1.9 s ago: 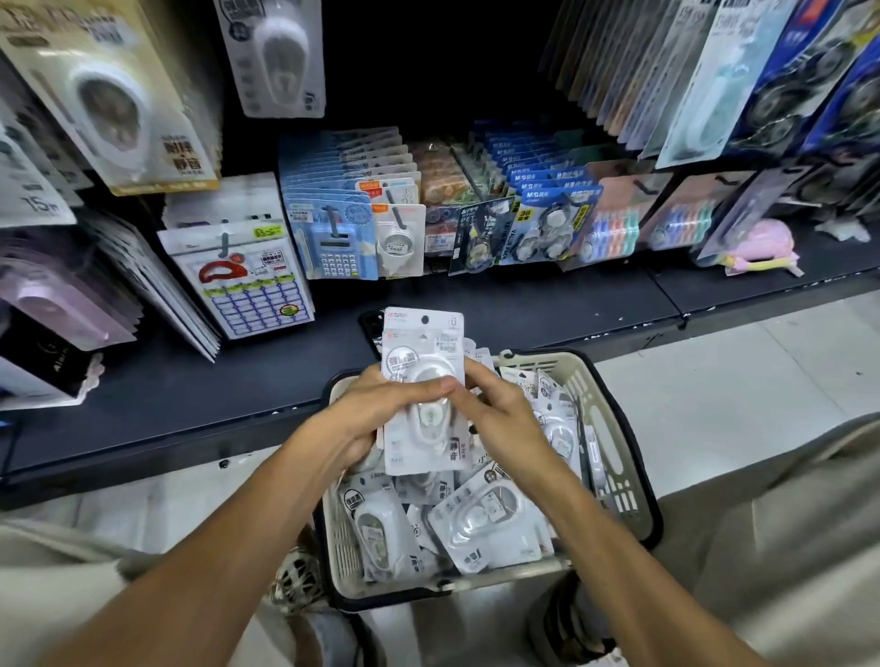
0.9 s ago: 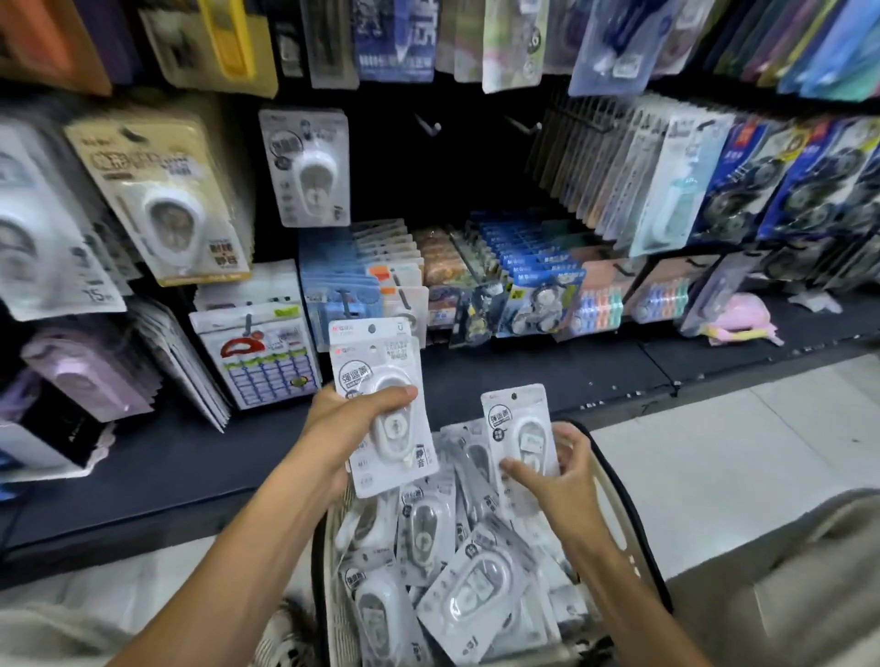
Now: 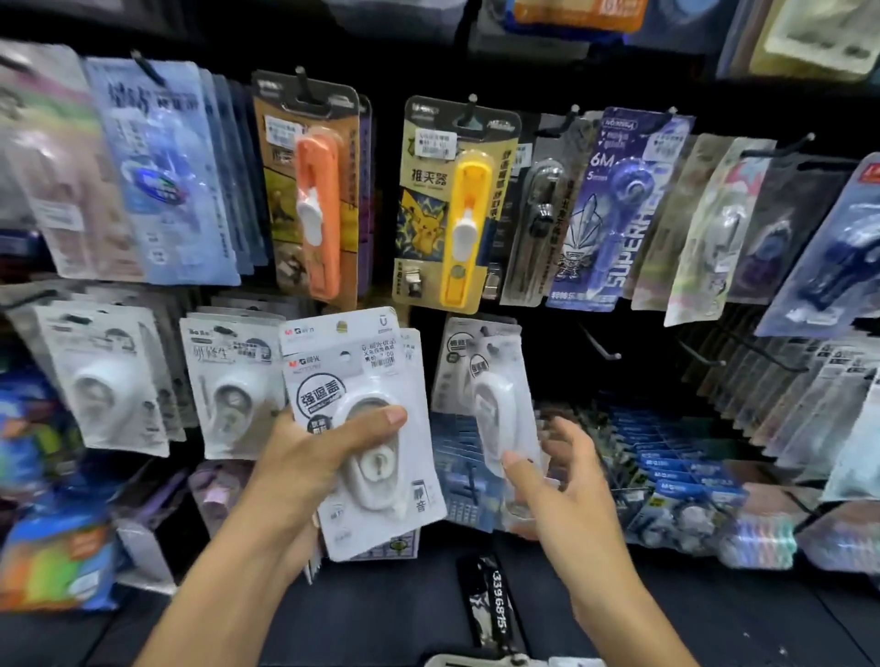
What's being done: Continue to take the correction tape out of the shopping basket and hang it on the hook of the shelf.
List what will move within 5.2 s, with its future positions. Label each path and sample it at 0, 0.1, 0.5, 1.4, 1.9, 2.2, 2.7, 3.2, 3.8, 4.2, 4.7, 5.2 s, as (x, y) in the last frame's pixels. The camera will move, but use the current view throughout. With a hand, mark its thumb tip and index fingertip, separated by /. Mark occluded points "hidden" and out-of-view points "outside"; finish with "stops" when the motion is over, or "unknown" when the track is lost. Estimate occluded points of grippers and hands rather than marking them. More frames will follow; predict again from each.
white correction tape pack: (502, 408) (505, 403) (502, 388) hidden hidden hidden hidden hidden hidden hidden hidden hidden
white correction tape pack: (369, 443) (389, 452) (409, 452) (488, 422) (493, 395) (504, 363) hidden hidden hidden hidden hidden hidden
white correction tape pack: hidden hidden hidden (372, 393) (399, 398) (453, 385) (499, 420) (520, 362) hidden hidden hidden hidden
white correction tape pack: hidden hidden hidden (374, 500) (337, 392) (414, 392) (378, 402) (469, 395) (498, 406) (498, 412) (493, 419) (475, 382)
left hand: (408, 445)/(392, 392) (427, 452)/(406, 393) (448, 460)/(424, 397) (395, 424)/(370, 377) (421, 431)/(380, 379) (483, 486)/(447, 379) (389, 406)/(393, 381) (467, 403)/(472, 391) (427, 424)/(402, 348) (424, 434)/(399, 353) (424, 437)/(400, 355) (513, 654)/(511, 584)
right hand: (502, 451)/(539, 407) (487, 463)/(519, 410) (518, 436)/(547, 423) (494, 420)/(510, 386) (498, 424)/(520, 397) (410, 438)/(456, 363) (529, 418)/(496, 429) (464, 430)/(494, 391) (504, 415)/(524, 373) (500, 421)/(518, 375) (496, 420)/(519, 379) outside

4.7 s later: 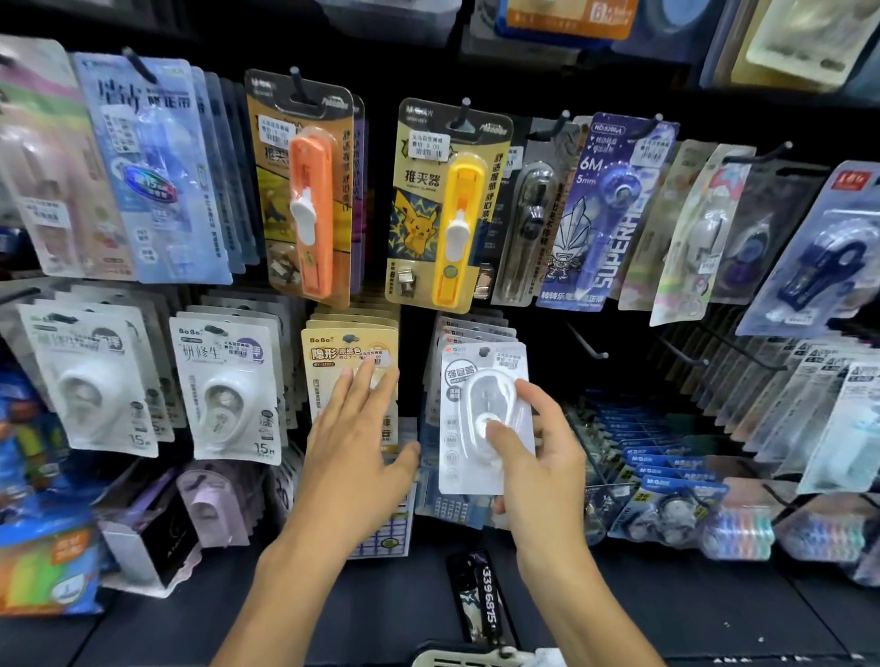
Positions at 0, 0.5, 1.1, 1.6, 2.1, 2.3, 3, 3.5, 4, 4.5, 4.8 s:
white correction tape pack: (484, 417) (466, 381) (466, 381) (466, 381) (466, 381) (466, 381) (466, 381) hidden hidden hidden hidden
white correction tape pack: hidden outside outside outside outside outside (603, 588) (505, 425) (477, 417) (484, 421) (484, 415)
white correction tape pack: hidden outside outside outside outside outside (468, 511) (359, 388) (385, 400) (384, 399) (379, 394)
left hand: (417, 435)/(393, 355) (504, 647)/(502, 579) outside outside outside/(511, 665) outside/(494, 651) (510, 523)/(485, 489) (390, 388)/(358, 347) (413, 401)/(383, 363) (407, 395)/(380, 361) (402, 389)/(376, 359)
right hand: (487, 418)/(510, 378) outside outside outside outside outside (539, 571)/(589, 490) (482, 416)/(508, 369) (482, 407)/(505, 371) (503, 420)/(508, 373) (497, 409)/(503, 366)

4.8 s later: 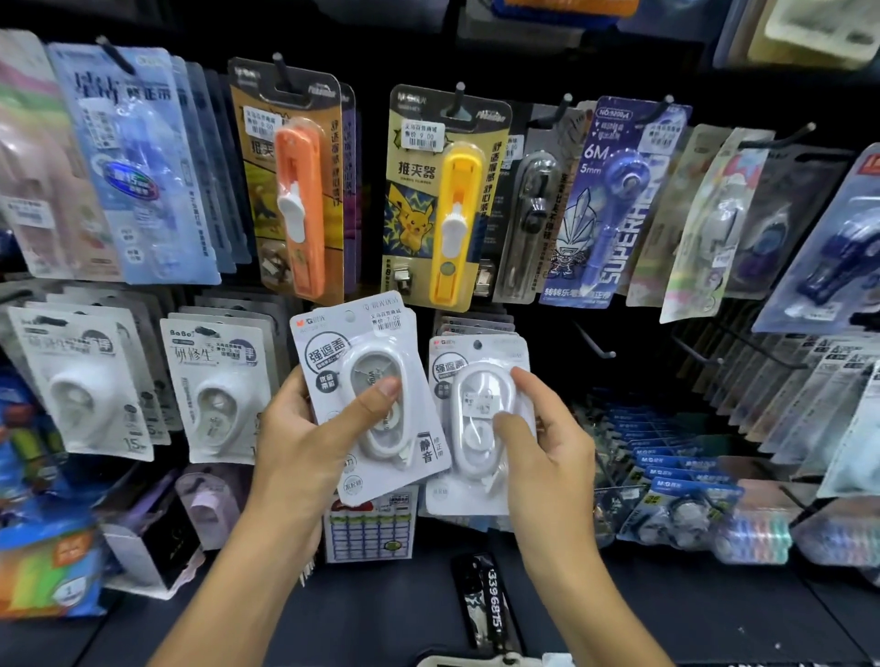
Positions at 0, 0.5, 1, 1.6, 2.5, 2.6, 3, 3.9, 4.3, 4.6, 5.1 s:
white correction tape pack: (478, 424) (484, 388) hidden hidden hidden hidden hidden hidden hidden hidden hidden
white correction tape pack: (371, 399) (393, 407) (491, 424) hidden hidden hidden hidden hidden hidden hidden hidden
white correction tape pack: hidden hidden (370, 385) (481, 422) (467, 360) stops
left hand: (395, 393)/(370, 361) (425, 409)/(394, 368) (381, 381)/(376, 353) (434, 410)/(425, 382) (415, 454)/(408, 398) (459, 511)/(459, 466) outside outside outside outside outside
right hand: (497, 412)/(504, 366) (462, 418)/(489, 376) (504, 415)/(519, 380) (481, 418)/(500, 375) (484, 481)/(472, 437) (510, 583)/(494, 549) outside outside outside outside outside

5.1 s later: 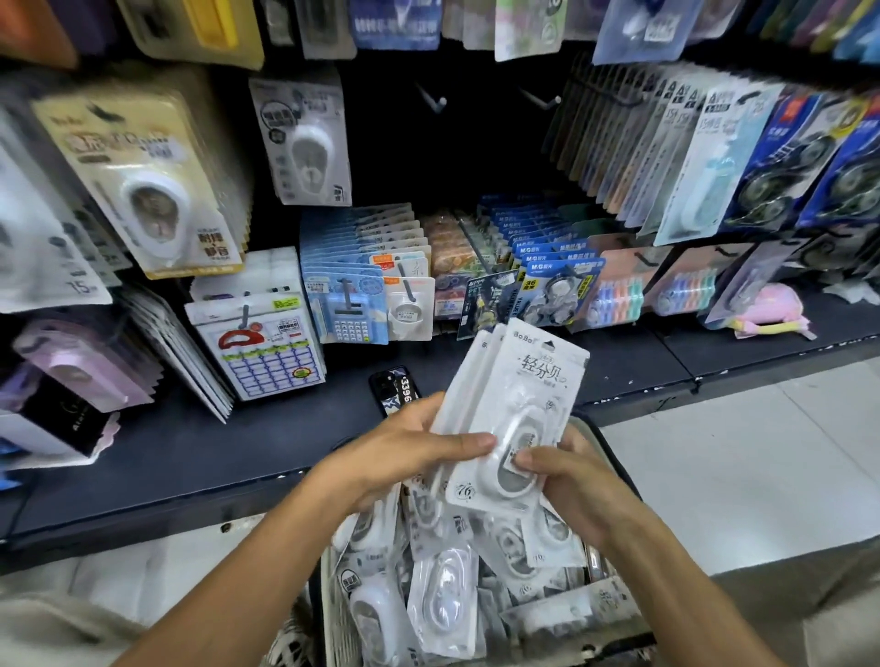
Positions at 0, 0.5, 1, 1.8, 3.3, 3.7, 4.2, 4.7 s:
white BoBo correction tape pack: (520, 419) (471, 304) (319, 187) (255, 81) (308, 174) (314, 178) (425, 178) (418, 164)
white BoBo correction tape pack: (467, 399) (394, 331) (94, 160) (186, 170) (163, 189) (171, 186) (237, 186) (298, 189)
white BoBo correction tape pack: hidden (364, 290) (295, 253) (156, 180) (110, 196) (118, 192) (186, 186) (246, 187)
left hand: (489, 444)/(480, 408) (425, 363)/(411, 305) (144, 206)/(85, 119) (206, 191)/(178, 150) (173, 198)/(150, 166) (180, 196)/(162, 167) (241, 209)/(232, 171) (320, 216)/(292, 179)
right hand: (507, 458)/(494, 416) (483, 325)/(472, 307) (326, 199)/(348, 165) (207, 212)/(264, 148) (291, 188)/(355, 147) (279, 222)/(291, 194) (427, 171)/(439, 149) (469, 193)/(496, 178)

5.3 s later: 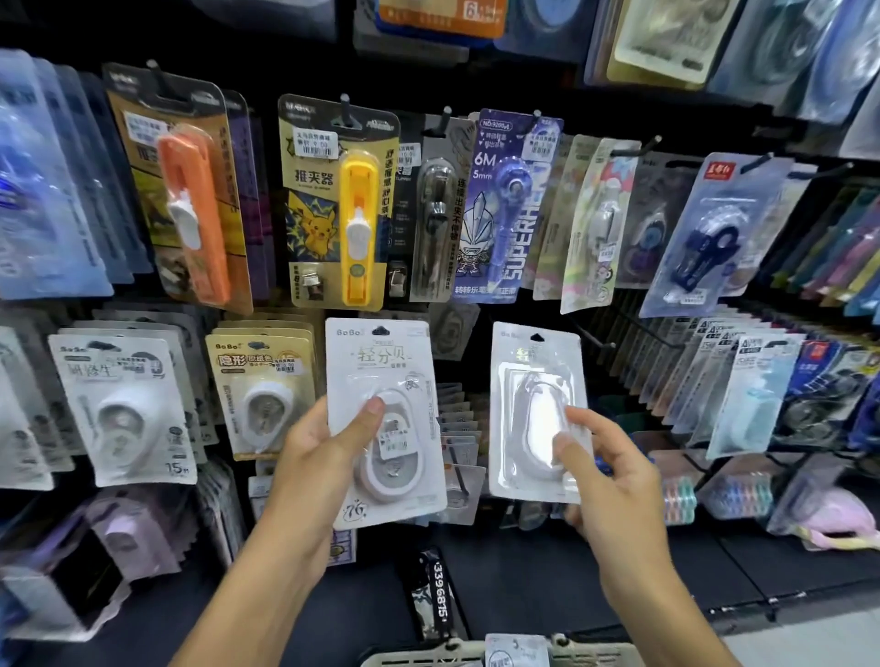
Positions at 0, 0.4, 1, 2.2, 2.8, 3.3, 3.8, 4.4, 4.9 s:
white BoBo correction tape pack: (538, 413) (543, 433) hidden hidden hidden hidden hidden hidden hidden
white BoBo correction tape pack: (385, 422) (389, 422) (442, 423) (459, 340) stops
left hand: (382, 405)/(386, 381) (389, 406)/(392, 382) (444, 418)/(453, 397) outside outside outside/(445, 654) outside/(484, 653) outside/(455, 660) (508, 661)/(494, 658)
right hand: (558, 434)/(561, 410) (571, 443)/(573, 415) (452, 480)/(488, 421) outside outside outside outside outside outside

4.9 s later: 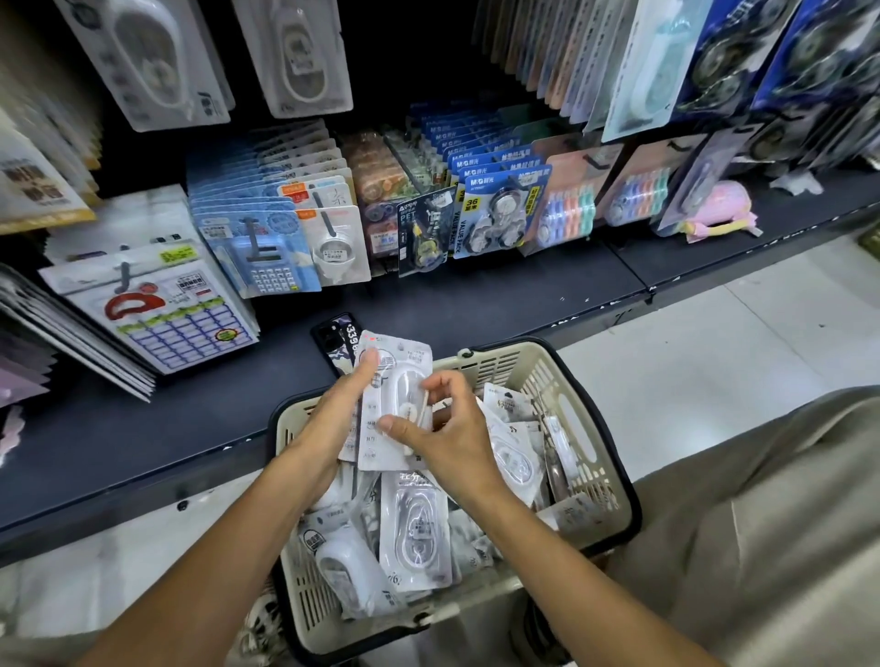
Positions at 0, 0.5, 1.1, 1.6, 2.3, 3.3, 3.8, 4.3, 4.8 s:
white BoBo correction tape pack: (561, 451) (555, 415) (350, 268) (321, 27) outside stops
white correction tape pack: (395, 406) (375, 394) (301, 279) (95, 100) (5, 90) outside hidden hidden hidden
white correction tape pack: hidden hidden hidden hidden hidden outside (39, 39) outside hidden
white correction tape pack: hidden hidden hidden hidden hidden outside outside outside (74, 67)
left hand: (397, 372)/(395, 377) (399, 388)/(373, 367) (372, 313)/(353, 285) (137, 90)/(133, 77) (2, 35)/(41, 30) outside outside outside (11, 141)/outside
right hand: (382, 416)/(410, 387) (554, 432)/(563, 434) (365, 311)/(408, 253) (378, 88)/(399, 58) (25, 102)/(97, 86) outside/(32, 82) (106, 68)/(83, 51) (20, 112)/(54, 19) (80, 65)/outside

